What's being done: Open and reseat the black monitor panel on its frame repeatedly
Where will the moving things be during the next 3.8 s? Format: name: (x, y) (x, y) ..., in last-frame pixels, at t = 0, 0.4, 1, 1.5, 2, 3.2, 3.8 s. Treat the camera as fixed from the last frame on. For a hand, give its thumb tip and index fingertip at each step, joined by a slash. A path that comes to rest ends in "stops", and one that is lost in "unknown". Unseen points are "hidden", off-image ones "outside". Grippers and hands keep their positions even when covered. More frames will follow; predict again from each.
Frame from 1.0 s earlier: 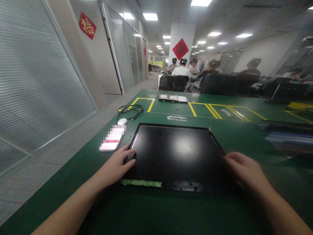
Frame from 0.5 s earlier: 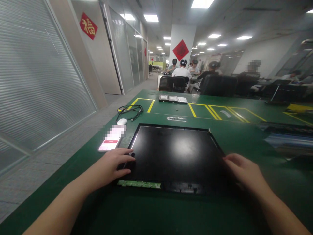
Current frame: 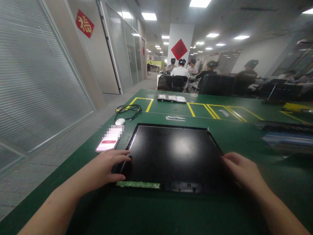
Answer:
left hand: (123, 176)/(132, 161) (124, 176)/(135, 159) (123, 175)/(136, 161) (128, 163)/(130, 153) (126, 157)/(131, 153) (124, 157)/(131, 148) (125, 158)/(129, 146)

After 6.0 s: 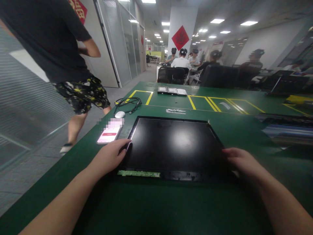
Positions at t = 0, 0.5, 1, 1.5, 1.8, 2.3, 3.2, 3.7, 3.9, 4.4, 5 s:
left hand: (126, 149)/(132, 141) (130, 157)/(134, 143) (127, 164)/(136, 146) (129, 165)/(138, 148) (129, 165)/(137, 149) (130, 164)/(137, 148) (125, 138)/(124, 126) (126, 141)/(125, 131) (128, 143)/(126, 133) stops

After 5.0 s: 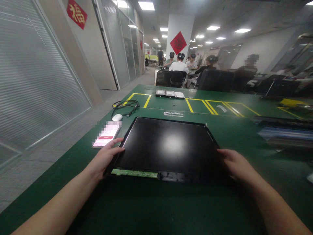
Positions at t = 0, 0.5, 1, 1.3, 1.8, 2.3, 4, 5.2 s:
black monitor panel: (169, 144) (171, 143) (170, 143) (170, 144) (170, 145) (168, 139) (240, 137) (245, 141)
left hand: (125, 149)/(123, 138) (127, 145)/(125, 138) (131, 151)/(128, 143) (123, 146)/(127, 144) (128, 147)/(128, 144) (122, 148)/(126, 134) (126, 144)/(126, 137) (137, 185)/(147, 158)
right hand: (224, 160)/(216, 152) (224, 160)/(216, 151) (225, 159)/(217, 151) (227, 158)/(217, 151) (220, 156)/(215, 146) (217, 151)/(216, 145) (255, 147)/(257, 142) (244, 151)/(243, 146)

